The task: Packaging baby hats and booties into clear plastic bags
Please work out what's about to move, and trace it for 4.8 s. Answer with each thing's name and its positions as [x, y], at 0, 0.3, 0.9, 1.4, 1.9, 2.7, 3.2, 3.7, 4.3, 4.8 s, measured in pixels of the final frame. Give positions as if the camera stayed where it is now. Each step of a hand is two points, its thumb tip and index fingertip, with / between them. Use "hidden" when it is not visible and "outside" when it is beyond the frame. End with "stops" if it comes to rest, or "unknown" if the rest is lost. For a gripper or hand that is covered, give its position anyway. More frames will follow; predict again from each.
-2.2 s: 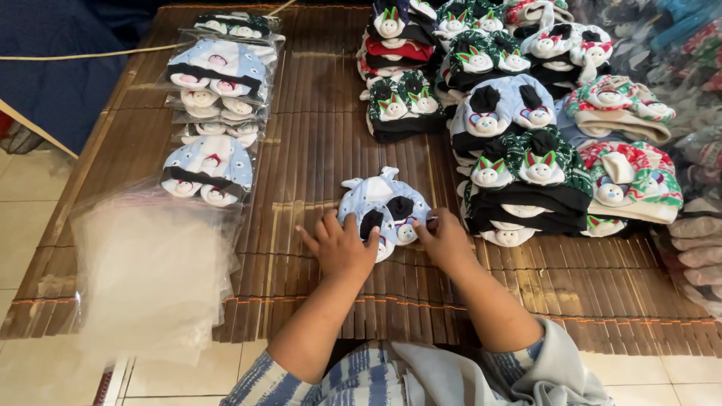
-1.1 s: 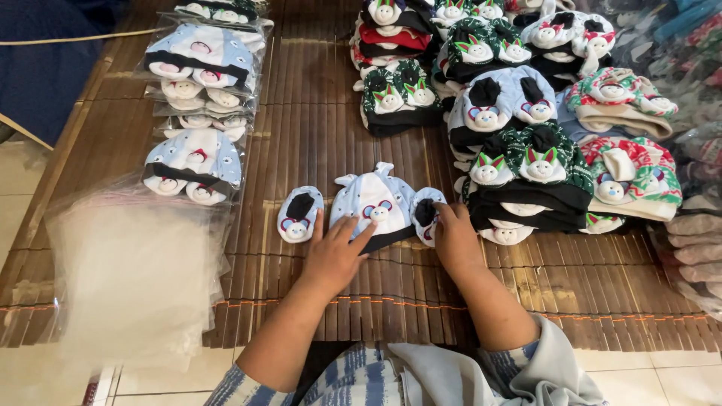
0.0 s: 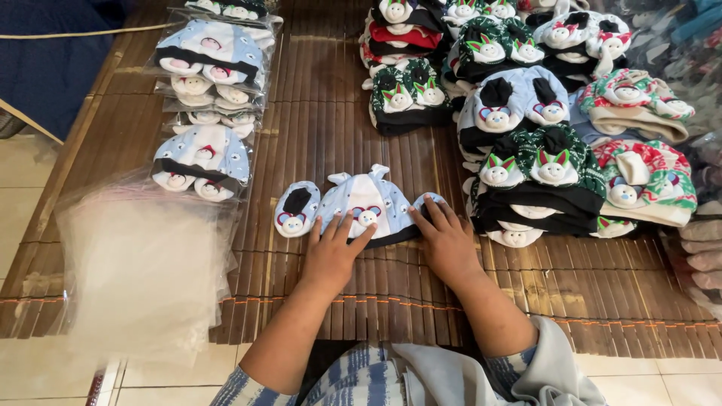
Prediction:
light blue baby bootie: [429, 208] [446, 213] [443, 220] [443, 220] [443, 220] [443, 220] [443, 220] [439, 207] [444, 219] [413, 214]
left hand: [350, 246]/[374, 223] [350, 245]/[372, 230] [349, 191]/[341, 180] [338, 166]/[339, 155] [362, 200]/[369, 185] [378, 245]/[380, 220] [372, 242]/[380, 226] [368, 258]/[379, 223] [358, 237]/[368, 217] [364, 209]/[372, 196]
right hand: [423, 237]/[411, 207] [417, 252]/[397, 217] [401, 252]/[386, 231] [385, 251]/[384, 250] [386, 253]/[386, 246] [400, 201]/[403, 191] [408, 183]/[401, 175] [430, 241]/[419, 210] [449, 247]/[437, 216] [422, 241]/[420, 211]

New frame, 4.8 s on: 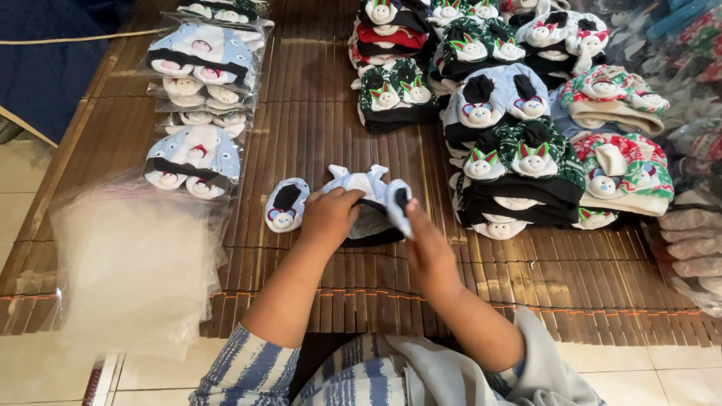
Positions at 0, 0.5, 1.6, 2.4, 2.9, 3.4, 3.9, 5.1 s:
light blue baby bootie: [399, 208] [375, 226] [388, 235] stops
light blue baby bootie: [287, 204] [287, 204] [287, 204] [287, 204] [287, 204] [292, 203] [304, 194] [363, 237]
left hand: [355, 206]/[362, 193] [362, 203]/[369, 190] [352, 225]/[357, 220] [315, 227]/[319, 214] [319, 233]/[319, 215] [284, 199]/[270, 196] [297, 187]/[279, 182] [358, 217]/[350, 210]
right hand: [411, 235]/[408, 206] [382, 241]/[368, 222] [393, 245]/[397, 228] [386, 248]/[397, 230] [397, 237]/[399, 233] [396, 237]/[399, 232] [394, 237]/[397, 234] [363, 251]/[351, 234]

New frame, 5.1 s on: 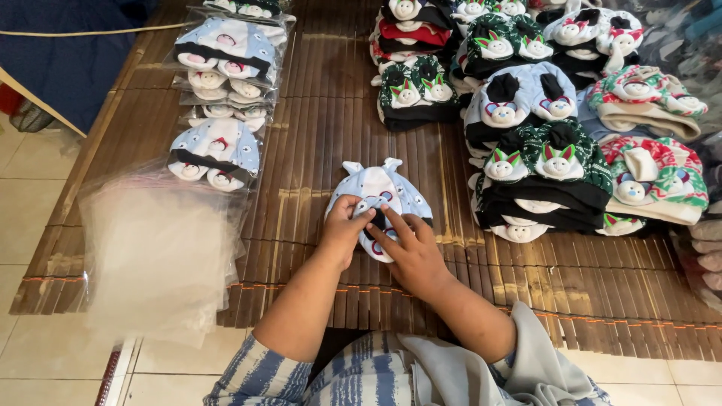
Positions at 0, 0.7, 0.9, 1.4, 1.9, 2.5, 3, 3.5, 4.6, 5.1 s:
light blue baby bootie: [378, 229] [443, 206] [432, 204] [363, 222] [358, 223] [346, 231] [347, 235] [354, 231] stops
left hand: [373, 209]/[365, 203] [346, 221]/[352, 202] [347, 210]/[350, 196] [349, 198]/[347, 189] [350, 212]/[353, 189] [334, 223]/[344, 205] [337, 228]/[336, 209] [357, 249]/[352, 226] [323, 228]/[323, 206] [327, 233]/[328, 225]
right hand: [377, 243]/[367, 225] [451, 207]/[455, 196] [436, 211]/[437, 191] [359, 246]/[347, 223] [357, 233]/[357, 219] [352, 247]/[348, 231] [357, 252]/[346, 239] [424, 226]/[420, 211] [421, 224]/[422, 216] [430, 224]/[428, 217]

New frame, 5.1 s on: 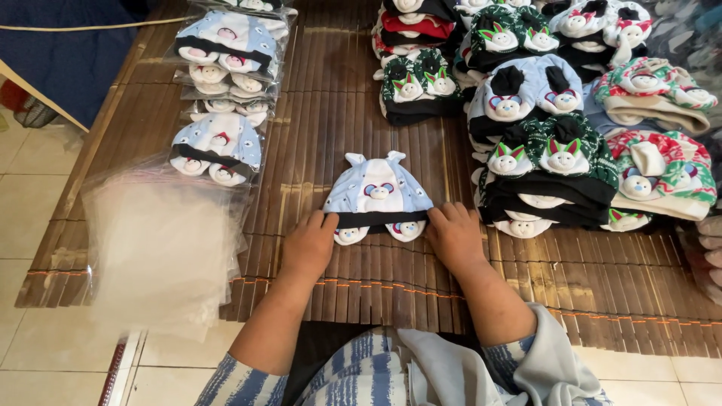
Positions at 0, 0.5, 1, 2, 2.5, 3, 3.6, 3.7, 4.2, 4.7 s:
left hand: [329, 230]/[331, 222] [363, 219]/[371, 198] [373, 221]/[377, 192] [369, 195]/[368, 181] [351, 147]/[346, 134] [377, 150]/[377, 148] [388, 149]/[383, 147] [390, 147]/[382, 148] [381, 203]/[381, 177] [346, 205]/[315, 210]
right hand: [433, 222]/[432, 215] [418, 238]/[414, 225] [400, 238]/[400, 229] [382, 231]/[380, 203] [381, 232]/[375, 207] [380, 234]/[375, 206] [381, 234]/[377, 206] [381, 236]/[376, 205] [388, 229]/[389, 199] [405, 211]/[431, 207]

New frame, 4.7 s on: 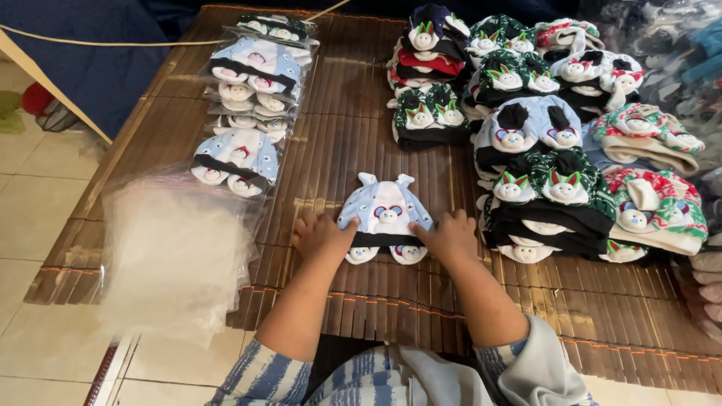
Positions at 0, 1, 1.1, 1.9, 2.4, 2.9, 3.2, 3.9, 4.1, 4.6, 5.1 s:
light blue baby hat with black brim: [385, 212] [385, 203] [385, 203] [397, 212] [400, 211] [448, 194] [443, 195] [445, 192] [446, 192] [447, 191] [422, 260]
clear plastic bag: [177, 257] [177, 257] [177, 257] [173, 250] [176, 249] [329, 222] [331, 217] [342, 203] [342, 199] [337, 197] [345, 197]
left hand: [358, 219]/[328, 223] [386, 227]/[376, 207] [386, 227]/[379, 207] [237, 237]/[197, 229] [212, 259]/[209, 254] [339, 268]/[346, 255] [338, 261]/[344, 252] [399, 244]/[394, 232] [384, 232]/[384, 233] [358, 233]/[357, 223] [361, 224]/[366, 201]
right hand: [414, 228]/[438, 226] [388, 225]/[395, 203] [388, 228]/[392, 208] [412, 228]/[415, 213] [416, 226]/[420, 213] [462, 212]/[468, 199] [456, 216]/[462, 205] [457, 217]/[462, 203] [457, 217]/[463, 203] [463, 216]/[466, 202] [464, 264]/[456, 250]

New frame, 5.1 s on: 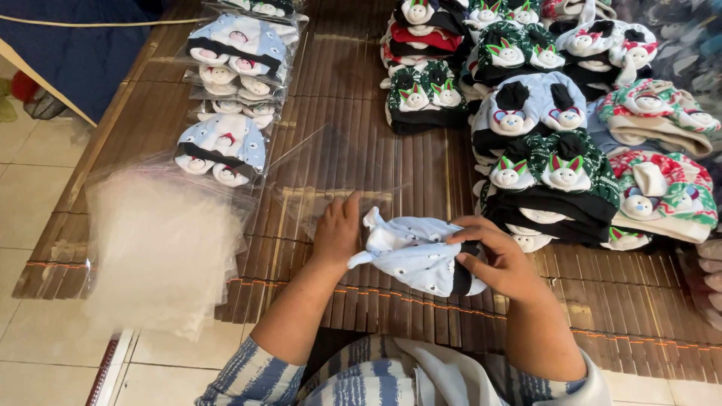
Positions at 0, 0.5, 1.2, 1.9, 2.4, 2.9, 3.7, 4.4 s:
light blue baby hat with black brim: [415, 255] [424, 238] [408, 229] [390, 202] [395, 204] [387, 199] stops
light blue baby bootie: hidden hidden hidden hidden hidden hidden [388, 241] [374, 247]
clear plastic bag: [338, 186] [341, 186] [343, 181] [372, 185] [372, 184] [363, 181] [372, 179] [377, 182]
left hand: [354, 215]/[358, 191] [360, 233]/[368, 193] [376, 213]/[389, 197] [415, 240]/[426, 220] [408, 242]/[411, 226] [404, 246]/[405, 234] [377, 221]/[349, 211] [364, 223]/[344, 208]
right hand: [459, 259]/[451, 244] [456, 243]/[450, 230] [432, 240]/[427, 224] [403, 231]/[412, 207] [394, 265]/[398, 230] [392, 254]/[384, 220] [437, 193]/[445, 192] [432, 217]/[437, 210]

